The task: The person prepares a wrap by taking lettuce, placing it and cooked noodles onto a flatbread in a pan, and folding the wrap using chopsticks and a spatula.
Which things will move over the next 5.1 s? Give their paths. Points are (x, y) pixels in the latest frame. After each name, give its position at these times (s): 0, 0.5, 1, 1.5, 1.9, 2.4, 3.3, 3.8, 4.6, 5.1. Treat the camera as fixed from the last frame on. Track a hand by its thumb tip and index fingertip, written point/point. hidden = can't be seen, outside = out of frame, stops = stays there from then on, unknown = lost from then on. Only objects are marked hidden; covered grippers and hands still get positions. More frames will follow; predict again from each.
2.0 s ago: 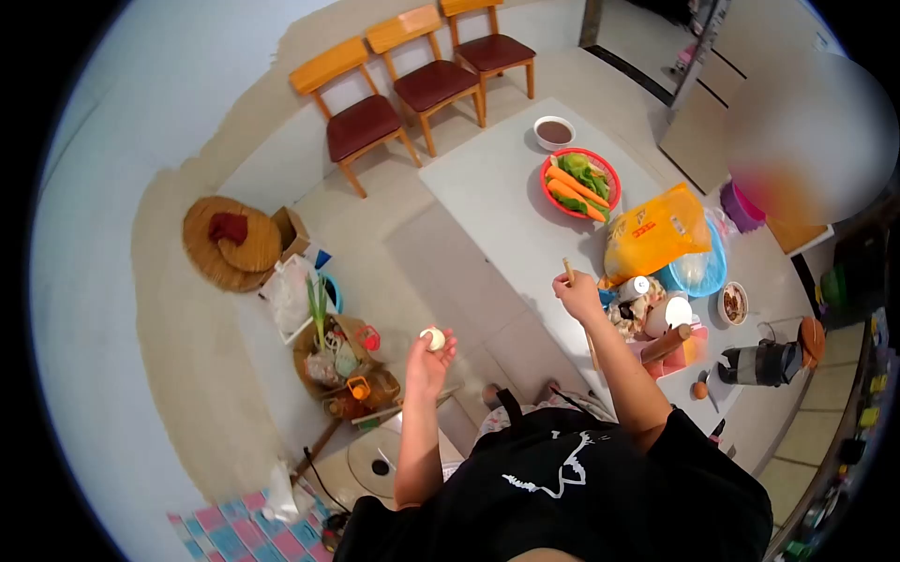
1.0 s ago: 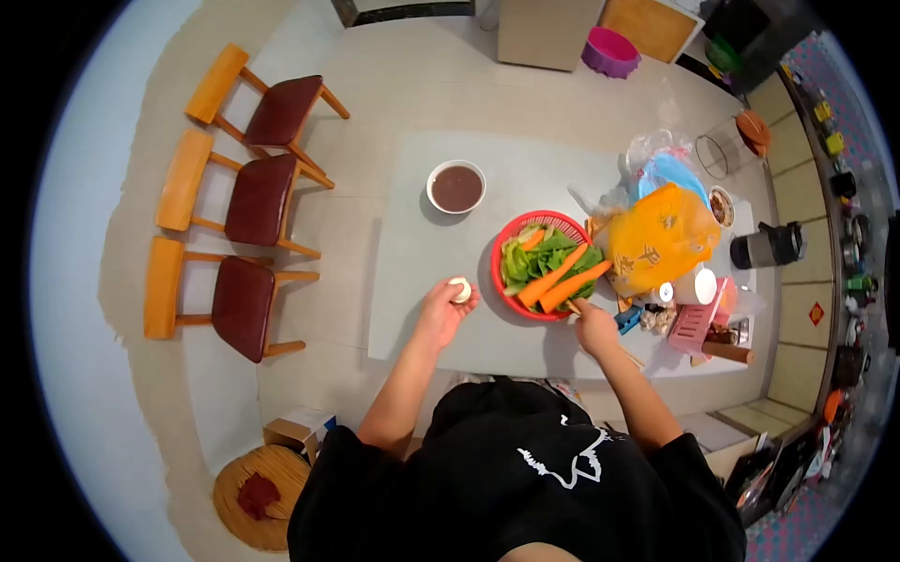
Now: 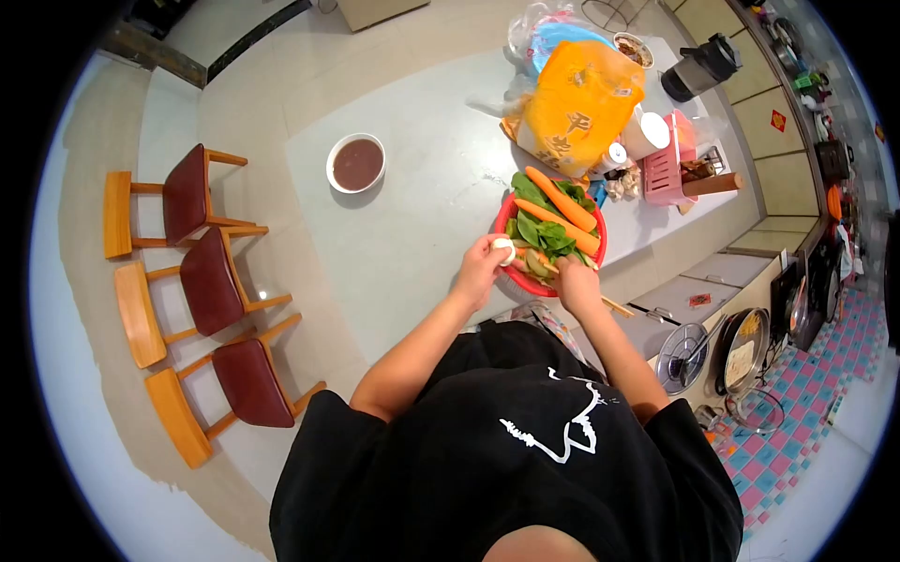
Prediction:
peeled boiled egg: (502, 251) (496, 249) (503, 251) (493, 240) (501, 247) (504, 245) (475, 249) (525, 246) (762, 293) (779, 292)
pair of wooden chopsticks: (593, 292) (589, 294) (581, 280) (598, 253) (610, 255) (588, 284) (590, 274) (623, 290) (773, 340) (779, 343)
red basket of carrots and greens: (550, 240) (548, 233) (549, 232) (545, 228) (545, 219) stops
pale green lettuce leaf: hidden hidden hidden (552, 247) (566, 220) (552, 245) (563, 243) (605, 249) (782, 311) (778, 327)
green lettuce leaves: hidden hidden hidden hidden (532, 232) (532, 231) (507, 233) (564, 234) (769, 301) (781, 309)
left hand: (506, 249)/(509, 240) (497, 246)/(501, 238) (504, 248)/(509, 238) (493, 235)/(498, 228) (493, 239)/(511, 235) (498, 236)/(519, 230) (465, 241)/(487, 233) (511, 238)/(540, 226) (766, 286)/(767, 289) (782, 284)/(781, 296)
right hand: (557, 274)/(561, 270) (547, 274)/(552, 266) (541, 269)/(548, 269) (563, 246)/(574, 249) (572, 241)/(577, 238) (556, 273)/(562, 265) (572, 230)/(577, 243) (617, 242)/(614, 253) (782, 321)/(776, 320) (786, 321)/(785, 314)

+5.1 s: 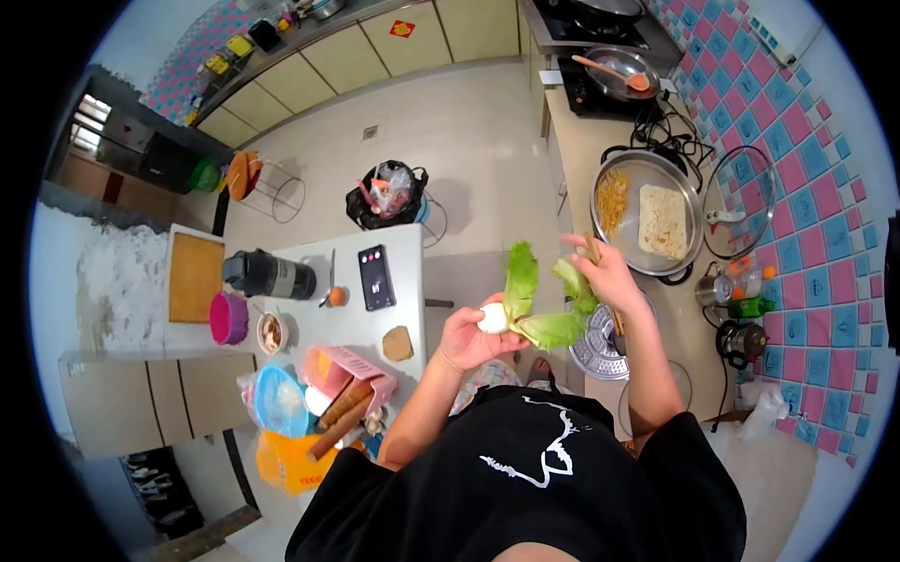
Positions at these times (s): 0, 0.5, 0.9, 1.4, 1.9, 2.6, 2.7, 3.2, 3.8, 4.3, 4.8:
peeled boiled egg: (494, 318) (431, 259) (391, 211) (368, 182) (328, 194) (322, 181) (323, 177) (338, 160) (471, 122) (533, 124) (538, 111)
pair of wooden chopsticks: (606, 288) (496, 201) (435, 145) (408, 110) (359, 141) (352, 136) (346, 131) (381, 110) (587, 154) (633, 182) (633, 190)
pale green lettuce leaf: (575, 285) (487, 215) (439, 184) (402, 160) (379, 147) (338, 146) (331, 143) (370, 108) (574, 127) (618, 155) (636, 158)
green lettuce leaves: (532, 305) (462, 241) (423, 188) (388, 159) (339, 169) (333, 156) (330, 150) (350, 127) (500, 109) (564, 122) (571, 112)
left hand: (480, 313)/(513, 294) (419, 252)/(449, 236) (379, 208)/(405, 191) (356, 181)/(380, 165) (318, 200)/(331, 179) (319, 177)/(326, 169) (324, 173)/(327, 164) (335, 154)/(343, 147) (465, 114)/(481, 113) (530, 114)/(546, 121) (536, 101)/(554, 111)
right hand: (575, 257)/(567, 246) (458, 209)/(464, 206) (424, 157)/(426, 156) (393, 133)/(393, 132) (354, 149)/(362, 147) (332, 133)/(337, 137) (329, 127)/(332, 131) (372, 90)/(367, 96) (587, 125)/(588, 128) (630, 154)/(629, 157) (630, 162)/(631, 167)

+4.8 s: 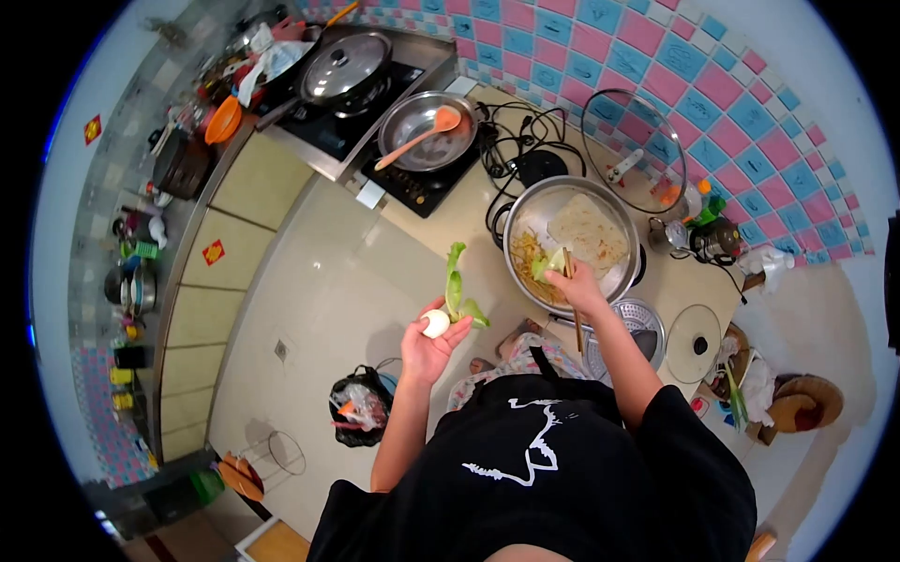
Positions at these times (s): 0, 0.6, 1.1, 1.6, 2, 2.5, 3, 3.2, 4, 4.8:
peeled boiled egg: (435, 323) (498, 226) (477, 172) (495, 152) (526, 174) (528, 184) (517, 186) (516, 193) (561, 195) (573, 228)
pair of wooden chopsticks: (574, 298) (607, 255) (588, 248) (604, 224) (577, 219) (589, 271) (647, 244) (616, 232) (582, 264) (573, 270)
pale green lettuce leaf: (550, 264) (590, 243) (573, 234) (580, 214) stops
green lettuce leaves: (458, 288) (530, 211) (512, 172) (530, 161) (522, 216) (574, 255) (623, 220) (598, 211) (581, 234) (592, 217)
left hand: (425, 320)/(442, 299) (491, 216)/(511, 215) (473, 164)/(496, 171) (494, 145)/(515, 156) (527, 165)/(542, 186) (529, 175)/(542, 190) (518, 177)/(530, 192) (515, 184)/(528, 198) (565, 188)/(569, 199) (568, 222)/(574, 226)
right hand: (548, 273)/(551, 272) (598, 220)/(603, 229) (578, 217)/(590, 226) (601, 203)/(606, 204) (544, 209)/(544, 183) (590, 240)/(591, 244) (620, 221)/(618, 215) (589, 224)/(585, 218) (579, 253)/(581, 254) (573, 237)/(582, 236)

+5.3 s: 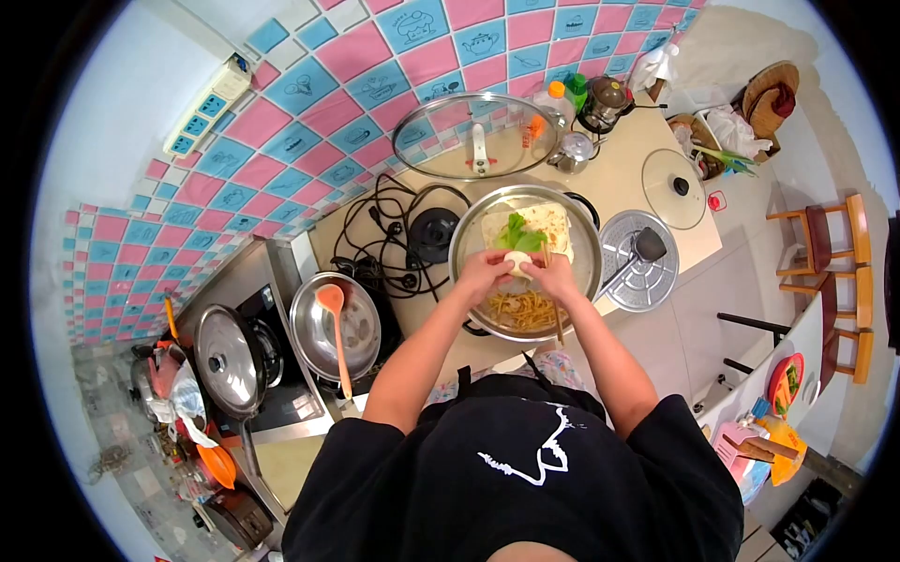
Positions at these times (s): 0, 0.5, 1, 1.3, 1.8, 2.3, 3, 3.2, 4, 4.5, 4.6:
peeled boiled egg: (517, 263) (515, 242) stops
pair of wooden chopsticks: (553, 295) (547, 273) (543, 280) (538, 278) (538, 275) (550, 264) (533, 263) (526, 266) (542, 258) (541, 274) (536, 274)
left hand: (511, 263)/(513, 254) (512, 243)/(511, 236) (510, 242)/(513, 231) (508, 242)/(512, 230) (507, 240)/(509, 228) (496, 245)/(499, 231) (498, 248)/(502, 235) (503, 249)/(505, 236) (499, 246)/(500, 231) (502, 254)/(499, 240) (504, 254)/(501, 240)
right hand: (523, 267)/(525, 260) (518, 243)/(524, 246) (518, 239)/(524, 244) (516, 241)/(527, 240) (518, 239)/(525, 238) (595, 241)/(578, 240) (537, 271)/(538, 263) (527, 276)/(527, 268) (549, 263)/(550, 262) (549, 276)/(545, 273) (543, 276)/(541, 273)

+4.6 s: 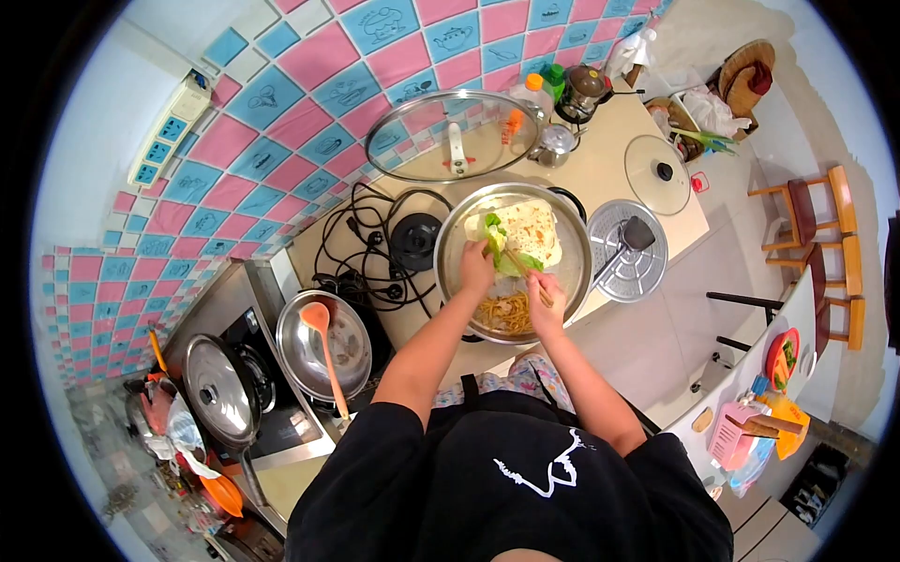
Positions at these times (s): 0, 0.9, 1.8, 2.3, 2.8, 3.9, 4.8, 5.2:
pair of wooden chopsticks: (526, 275) (523, 272) (560, 286) (549, 276) (545, 260) (558, 254) (522, 265) (530, 266)
left hand: (490, 256)/(486, 242) (489, 254)/(487, 249) (489, 261)/(478, 247) (499, 267)/(477, 239) (491, 262)/(476, 238) (480, 253)/(479, 230) (501, 232)/(482, 226) (487, 232)/(483, 227)
right hand: (534, 278)/(532, 274) (527, 269)/(522, 269) (567, 282)/(564, 280) (551, 272)/(551, 268) (550, 256)/(550, 257) (562, 254)/(559, 253) (525, 267)/(522, 261) (530, 269)/(527, 262)

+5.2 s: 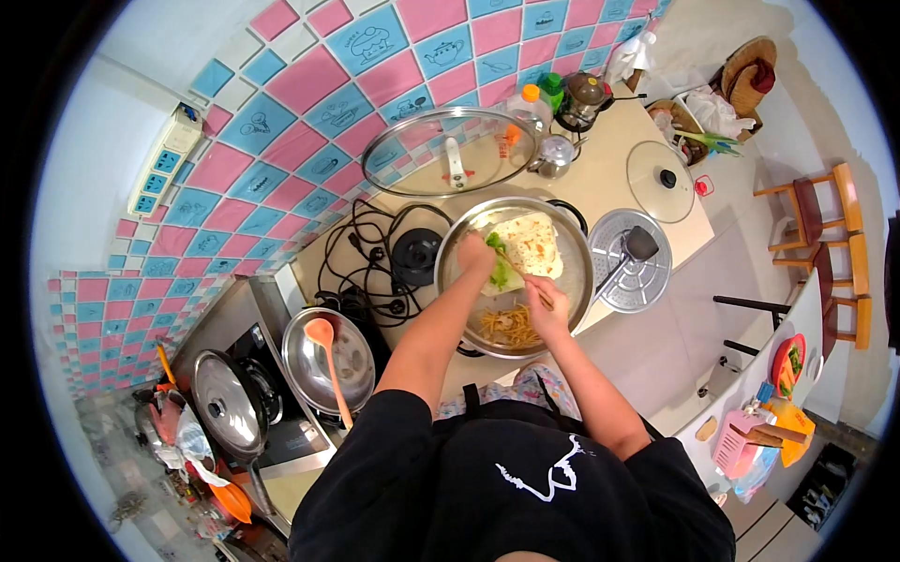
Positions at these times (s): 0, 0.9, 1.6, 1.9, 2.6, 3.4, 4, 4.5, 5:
pair of wooden chopsticks: (529, 284) (540, 293) (543, 299) (566, 319) (561, 349) (555, 290) (524, 303) (456, 342) (469, 346)
metal spatula: (617, 268) (617, 268) (617, 268) (617, 268) (617, 268) (617, 268) (633, 276) (606, 307) (603, 296)
left hand: (487, 246)/(483, 241) (487, 251)/(477, 245) (489, 271)/(483, 255) (486, 283)/(482, 269) (555, 349)/(569, 353) (549, 318)/(553, 329) (520, 338)/(514, 341) (445, 356)/(445, 341) (454, 364)/(454, 359)
right hand: (528, 286)/(526, 280) (547, 295)/(543, 292) (553, 300)/(548, 296) (581, 316)/(572, 316) (562, 369)/(569, 361) (600, 302)/(605, 305) (617, 305)/(623, 309) (664, 316)/(657, 307) (635, 280)/(633, 277)

